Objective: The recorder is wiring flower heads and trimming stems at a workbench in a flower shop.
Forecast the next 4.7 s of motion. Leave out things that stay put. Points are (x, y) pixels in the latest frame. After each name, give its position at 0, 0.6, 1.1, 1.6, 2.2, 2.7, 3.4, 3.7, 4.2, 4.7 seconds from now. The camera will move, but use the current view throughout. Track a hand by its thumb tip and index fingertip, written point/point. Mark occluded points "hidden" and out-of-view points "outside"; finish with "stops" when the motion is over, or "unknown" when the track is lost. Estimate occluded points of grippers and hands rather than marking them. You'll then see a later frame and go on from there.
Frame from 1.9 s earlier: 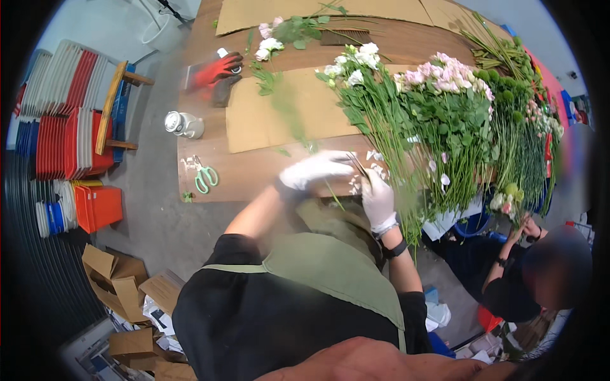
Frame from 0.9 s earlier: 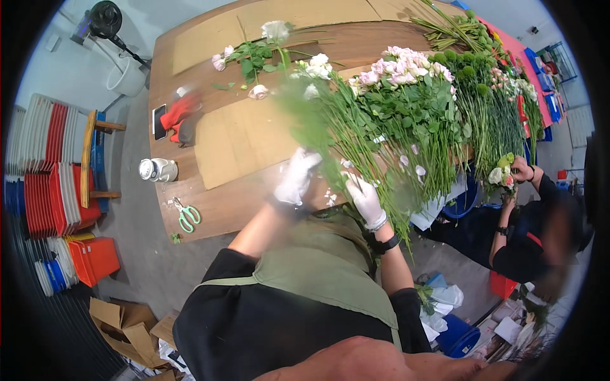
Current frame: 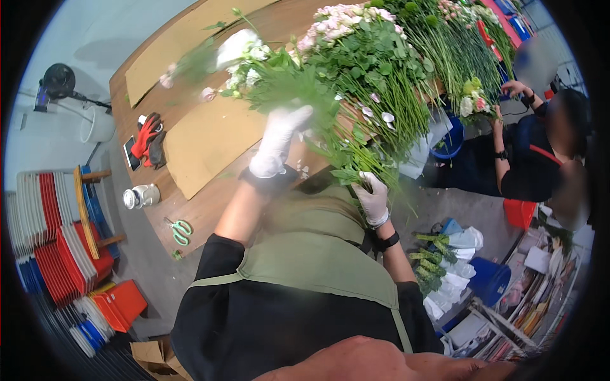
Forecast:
white lisianthus flower with leafy stem: (295, 100) (325, 94) (319, 83) (345, 83) (342, 80) (338, 70) (336, 64) (352, 55) (369, 121) (326, 149)
metal tweezers: (343, 152) (372, 160) (389, 154) (423, 123) (421, 110) (387, 156) (401, 142) (385, 121) (367, 139) (354, 152)
left hand: (308, 108)/(312, 106) (355, 123)/(356, 122) (355, 120)/(355, 117) (359, 158)/(355, 131) (364, 140)/(363, 127) (354, 130)/(353, 129) (347, 136)/(352, 129) (347, 156)/(349, 141) (369, 172)/(350, 87) (343, 136)/(347, 119)
right hand: (355, 184)/(360, 174) (356, 156)/(364, 150) (369, 151)/(372, 146) (400, 126)/(393, 128) (394, 108)/(389, 106) (398, 146)/(393, 143) (385, 138)/(390, 123) (363, 119)/(368, 102) (340, 147)/(344, 131) (345, 153)/(347, 138)

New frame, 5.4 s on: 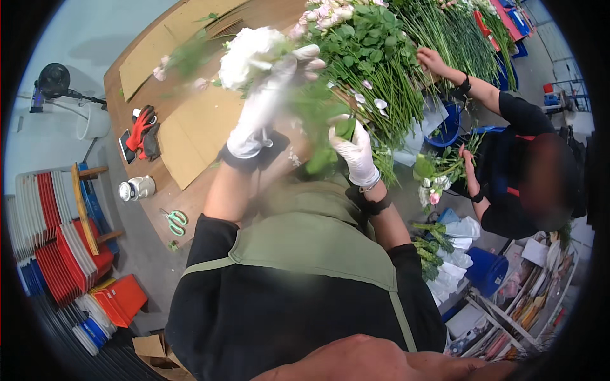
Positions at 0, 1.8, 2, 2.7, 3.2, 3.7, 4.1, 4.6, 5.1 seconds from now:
white lisianthus flower with leafy stem: (291, 90) (319, 60) (333, 53) (329, 68) (319, 66) (305, 67) (324, 66) (327, 80) (331, 53)
metal tweezers: hidden (406, 87) (346, 105) (356, 88) (344, 92) (364, 107) (378, 120) (382, 120) (412, 112)
left hand: (293, 56)/(315, 53) (311, 112)/(315, 105) (319, 119)/(323, 109) (321, 130)/(322, 119) (312, 119)/(311, 123) (309, 117)/(312, 118) (315, 123)/(319, 118) (317, 133)/(316, 123) (318, 128)/(320, 118)
right hand: (332, 136)/(331, 121) (382, 92)/(383, 78) (326, 109)/(333, 92) (336, 89)/(340, 89) (320, 96)/(326, 95) (317, 146)/(319, 128) (354, 110)/(353, 109) (384, 108)/(381, 118) (382, 110)/(385, 93)

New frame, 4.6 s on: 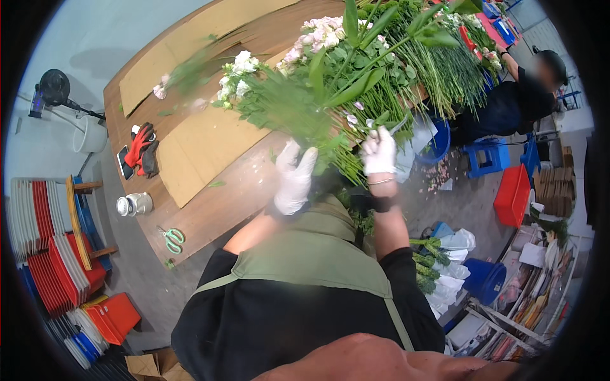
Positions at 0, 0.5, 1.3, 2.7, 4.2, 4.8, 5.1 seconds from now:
white lisianthus flower with leafy stem: (324, 100) (327, 75) (330, 74) (349, 70) (338, 168) (320, 171) (318, 177)
metal tweezers: (374, 136) (401, 126) (367, 110) (432, 172) hidden (397, 183) (353, 182)
left hand: (315, 150)/(314, 140) (316, 144)/(317, 135) (334, 135)/(331, 136) (334, 154)/(336, 147) (331, 175)/(336, 157) (320, 179)/(319, 167) (315, 184)/(314, 171)
right hand: (376, 125)/(373, 134) (375, 125)/(376, 111) (347, 106)/(348, 109) (424, 175)/(424, 176) (337, 168)/(329, 160) (394, 180)/(394, 161) (382, 196)/(376, 174)

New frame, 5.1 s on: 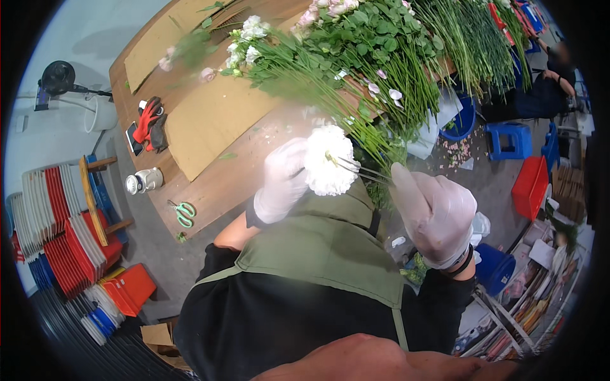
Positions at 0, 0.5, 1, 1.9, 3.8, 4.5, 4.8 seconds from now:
white lisianthus flower with leafy stem: (330, 160) (327, 161) (325, 160) (327, 158) (307, 148) (320, 161) (319, 162)
metal tweezers: (370, 174) (341, 181) (363, 168) (353, 168) (404, 151) (345, 171) (342, 174)
left hand: (325, 168)/(324, 153) (326, 168)/(320, 150) (322, 170)/(317, 156) (321, 171)/(316, 156) (302, 154)/(295, 136) (316, 168)/(309, 155) (317, 172)/(309, 158)
right hand: (404, 194)/(399, 169) (381, 194)/(370, 174) (396, 180)/(393, 173) (389, 179)/(389, 178) (408, 165)/(408, 150) (376, 185)/(371, 170) (371, 187)/(367, 174)

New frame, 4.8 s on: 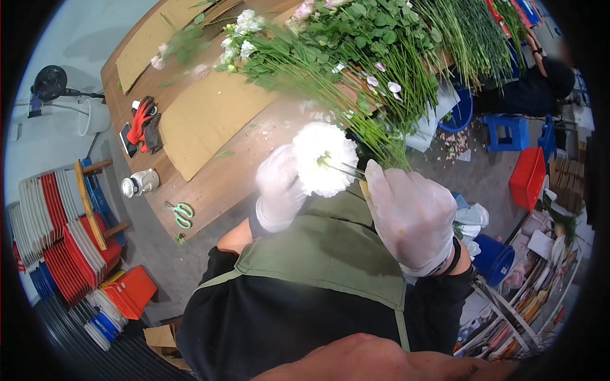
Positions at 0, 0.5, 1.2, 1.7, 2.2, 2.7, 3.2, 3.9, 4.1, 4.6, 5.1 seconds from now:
white lisianthus flower with leafy stem: (324, 159) (320, 160) (313, 162) (319, 162) (321, 160) (319, 159) (320, 157) (318, 157) (318, 161) (317, 154) (309, 157)
metal tweezers: (351, 172) (351, 174) (357, 181) (362, 186) (348, 178) (352, 174) (344, 169) (348, 167) (354, 171) (344, 176) (362, 150)
left hand: (322, 170)/(314, 156) (312, 164)/(308, 152) (311, 163)/(306, 147) (320, 170)/(311, 155) (322, 170)/(311, 155) (321, 170)/(310, 156) (320, 167)/(310, 152) (319, 165)/(306, 146) (302, 165)/(297, 140) (316, 163)/(305, 148) (305, 165)/(297, 149)
right hand: (381, 185)/(378, 172) (380, 189)/(370, 172) (401, 187)/(402, 190) (396, 203)/(392, 185) (379, 190)/(377, 183) (390, 192)/(386, 179) (378, 179)/(375, 176) (373, 180)/(368, 171) (371, 181)/(367, 171) (366, 187)/(369, 173) (373, 157)/(379, 156)

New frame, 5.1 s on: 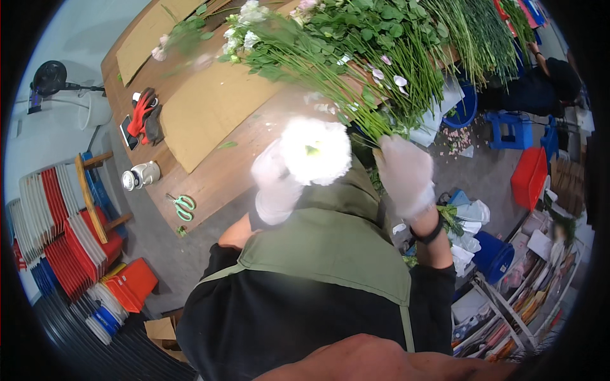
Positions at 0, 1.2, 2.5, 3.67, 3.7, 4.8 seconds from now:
metal tweezers: (369, 144) (348, 165) (345, 163) (346, 152) (346, 152) (341, 161)
right hand: (380, 152)/(386, 151) (385, 183)/(374, 163) (376, 175)/(369, 157) (378, 163)/(373, 151) (376, 163)/(371, 152) (359, 170)/(357, 161)

